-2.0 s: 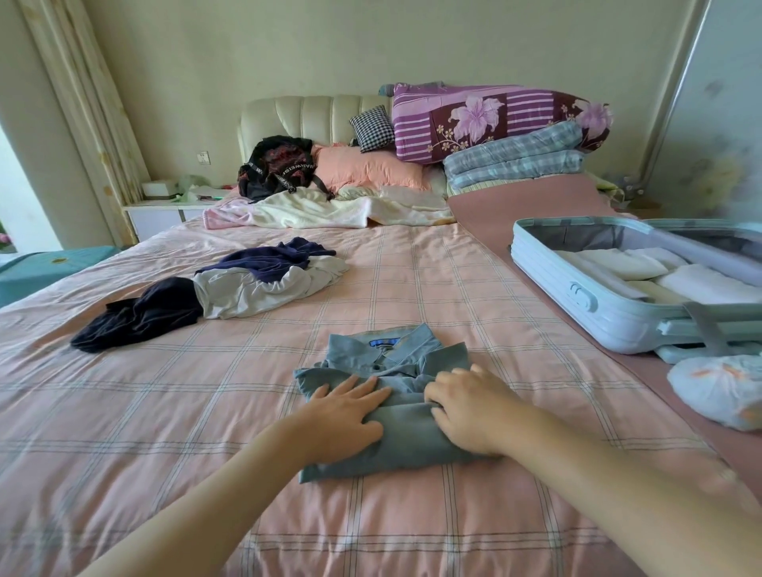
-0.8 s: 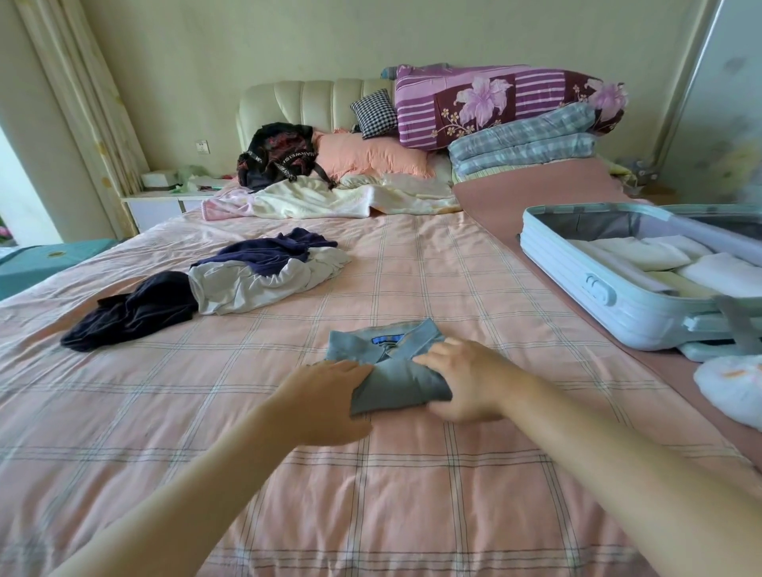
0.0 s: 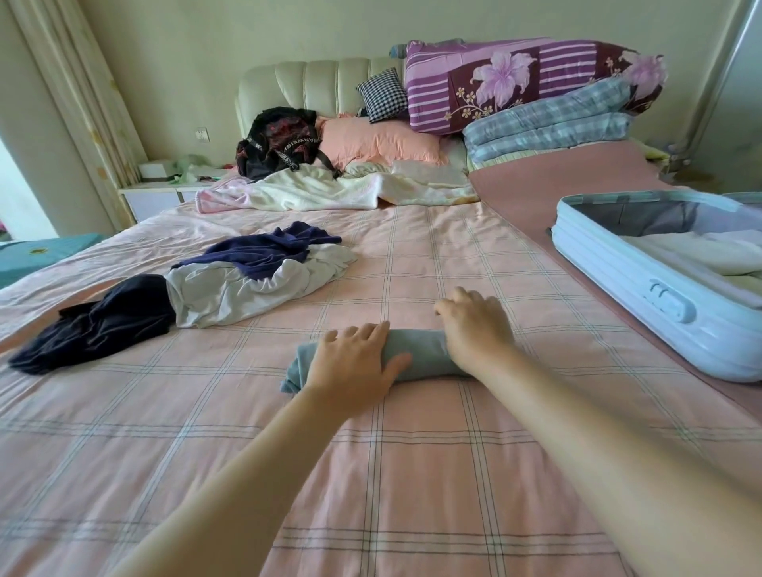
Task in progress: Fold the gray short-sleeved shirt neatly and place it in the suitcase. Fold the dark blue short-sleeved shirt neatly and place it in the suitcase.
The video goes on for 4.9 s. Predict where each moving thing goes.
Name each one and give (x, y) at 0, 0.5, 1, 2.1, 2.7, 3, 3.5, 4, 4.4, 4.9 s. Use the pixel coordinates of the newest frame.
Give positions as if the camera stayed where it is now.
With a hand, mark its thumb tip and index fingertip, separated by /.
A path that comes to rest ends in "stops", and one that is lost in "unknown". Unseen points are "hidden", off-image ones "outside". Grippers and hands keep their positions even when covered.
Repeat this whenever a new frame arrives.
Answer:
gray collared shirt: (402, 350) (389, 354) (385, 369) (682, 200) (631, 230) (645, 226) (636, 229) (644, 225) stops
left hand: (404, 349)/(387, 322) (330, 369)/(362, 331) (350, 398)/(365, 330) (653, 216)/(659, 179) (606, 251)/(608, 214) (621, 224)/(607, 223) (640, 239)/(608, 224) (623, 192)/(612, 191) (465, 204)/(461, 212) (244, 268)/(238, 248)
right hand: (442, 324)/(437, 311) (463, 362)/(420, 326) (413, 394)/(387, 330) (753, 209)/(716, 179) (671, 233)/(646, 216) (673, 223)/(650, 224) (648, 224)/(657, 222) (636, 197)/(636, 208) (501, 204)/(495, 211) (277, 265)/(276, 257)

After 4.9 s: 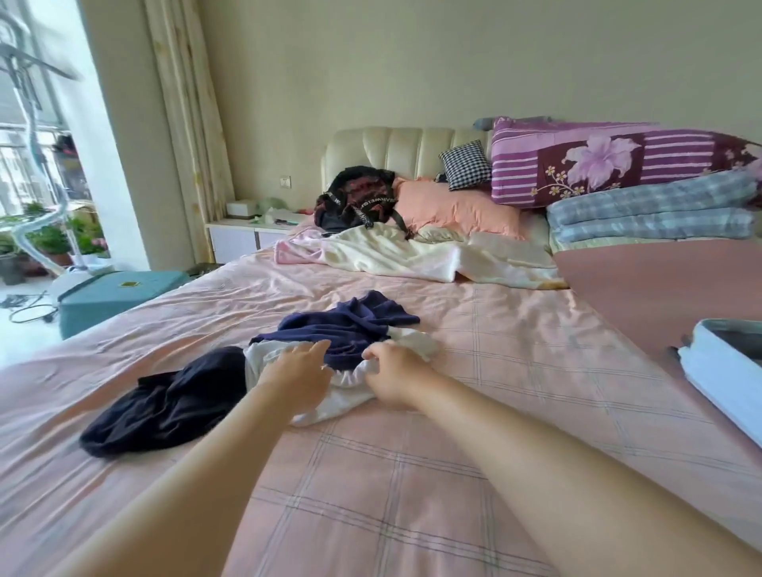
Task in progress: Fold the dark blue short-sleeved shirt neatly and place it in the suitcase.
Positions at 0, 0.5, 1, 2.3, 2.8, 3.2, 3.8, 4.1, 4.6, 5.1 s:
dark blue printed T-shirt: (345, 326) (340, 321) (423, 385) outside outside outside outside outside outside outside
left hand: (329, 364)/(324, 336) (319, 352)/(320, 320) (396, 373)/(399, 370) (424, 515)/(423, 508) outside outside outside outside/(364, 544) outside/(313, 539) outside
right hand: (366, 368)/(364, 353) (350, 333)/(350, 338) (448, 400)/(460, 384) (703, 560)/(685, 550) outside outside outside outside/(485, 566) outside/(529, 493) outside

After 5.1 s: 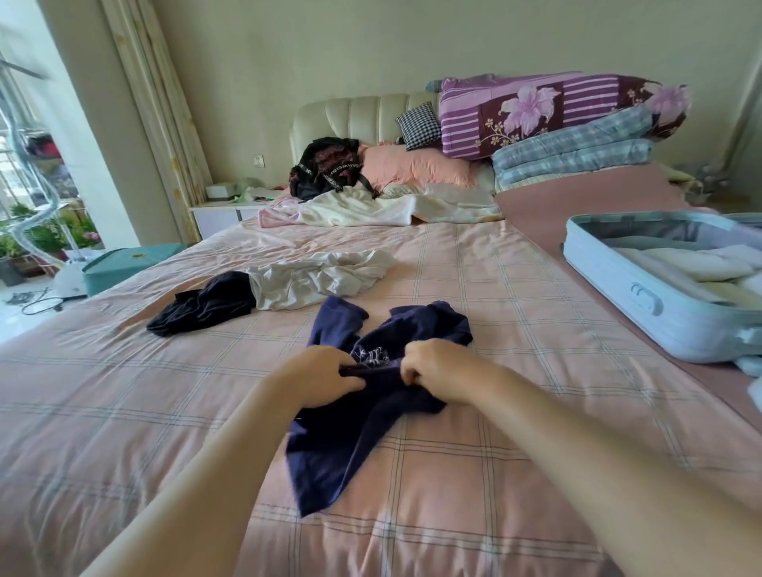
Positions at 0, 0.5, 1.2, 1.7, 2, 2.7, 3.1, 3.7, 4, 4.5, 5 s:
dark blue printed T-shirt: (369, 393) (410, 388) (472, 432) (478, 417) (468, 384) (456, 368) (454, 350) (476, 361) (464, 369) (460, 358) (448, 357)
left hand: (363, 382)/(359, 379) (369, 435)/(404, 377) (471, 353)/(478, 365) (454, 339)/(466, 345) (407, 291)/(409, 288) (436, 307)/(449, 299) (459, 277)/(462, 276) (471, 296)/(481, 275) (411, 307)/(422, 296) (413, 285)/(411, 277) (382, 307)/(376, 312)
right hand: (419, 377)/(407, 385) (437, 411)/(418, 362) (534, 343)/(514, 354) (526, 339)/(525, 339) (524, 308)/(515, 298) (500, 306)/(513, 316) (484, 265)/(486, 260) (570, 287)/(565, 278) (501, 299)/(499, 300) (512, 278)/(508, 281) (414, 293)/(395, 280)

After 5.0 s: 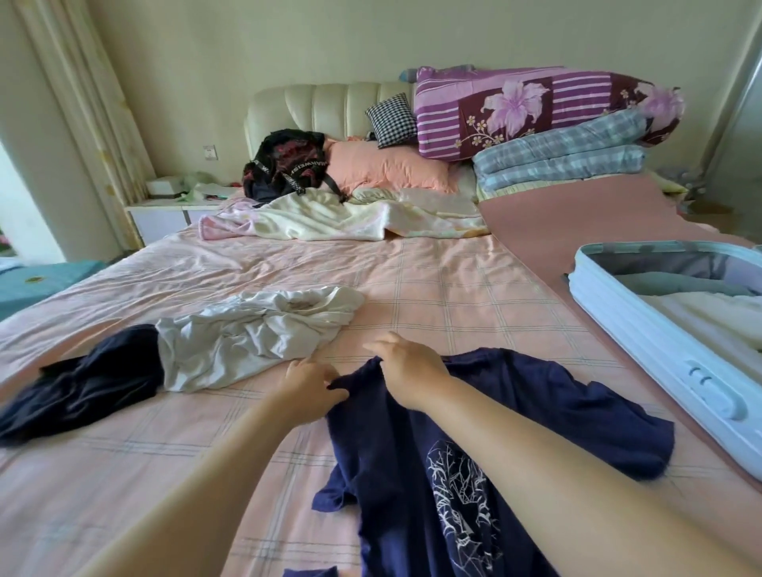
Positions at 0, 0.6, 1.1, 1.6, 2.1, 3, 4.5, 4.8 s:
dark blue printed T-shirt: (441, 464) (418, 457) (426, 462) (439, 456) (422, 420) (410, 447) (439, 547) (444, 565)
left hand: (347, 388)/(339, 392) (298, 358)/(274, 372) (291, 365)/(305, 346) (359, 350)/(353, 342) (385, 346)/(364, 305) (253, 396)/(257, 387) outside outside
right hand: (391, 363)/(365, 342) (391, 357)/(384, 354) (392, 367)/(377, 340) (499, 353)/(504, 360) (454, 343)/(474, 304) (367, 418)/(352, 393) outside outside

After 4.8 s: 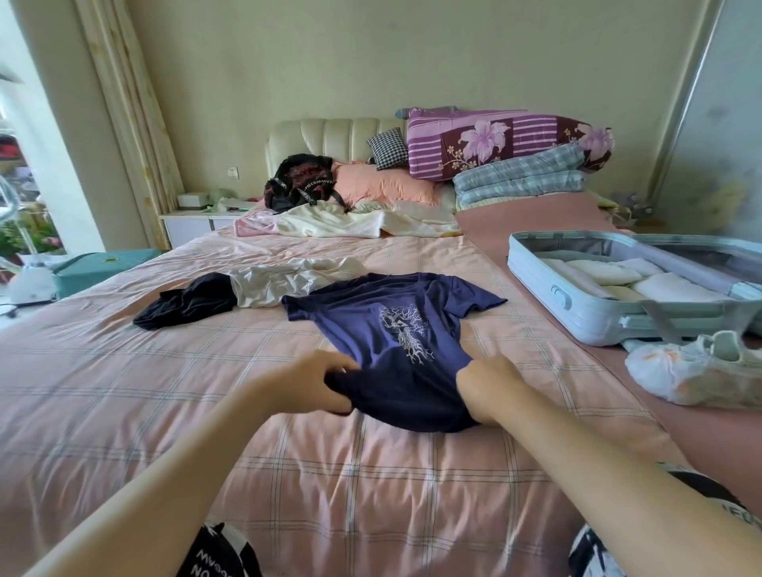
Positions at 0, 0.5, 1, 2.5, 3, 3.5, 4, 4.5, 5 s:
dark blue printed T-shirt: (399, 339) (407, 350) (383, 368) (432, 377) (422, 351) (398, 322) (397, 310) (397, 333) (389, 338)
left hand: (343, 406)/(358, 392) (351, 431)/(367, 432) (261, 438)/(263, 431) (451, 320)/(461, 321) (456, 295)/(460, 286) (470, 285)/(469, 288) (468, 280)/(472, 274) (404, 277)/(395, 282) (368, 285)/(372, 273)
right hand: (477, 391)/(467, 391) (421, 458)/(393, 415) (377, 445)/(366, 456) (509, 322)/(499, 328) (488, 298)/(483, 301) (512, 290)/(515, 293) (497, 279)/(496, 278) (418, 268)/(411, 265) (422, 307)/(413, 287)

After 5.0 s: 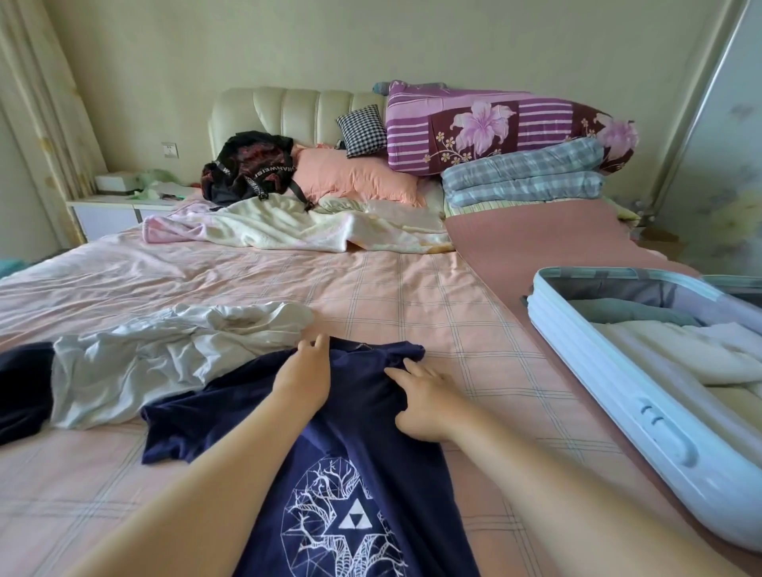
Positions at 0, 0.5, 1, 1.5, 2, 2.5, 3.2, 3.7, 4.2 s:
dark blue printed T-shirt: (345, 470) (345, 462) (340, 461) (360, 452) (357, 461) (356, 506) outside outside outside
left hand: (313, 368)/(322, 341) (370, 383)/(373, 350) (328, 348)/(323, 335) (320, 328)/(320, 315) (356, 411)/(369, 404) (342, 432)/(386, 405) outside outside outside
right hand: (405, 413)/(390, 366) (421, 333)/(419, 352) (407, 346)/(417, 353) (435, 329)/(430, 330) (386, 390)/(386, 362) (412, 442)/(410, 414) outside outside outside

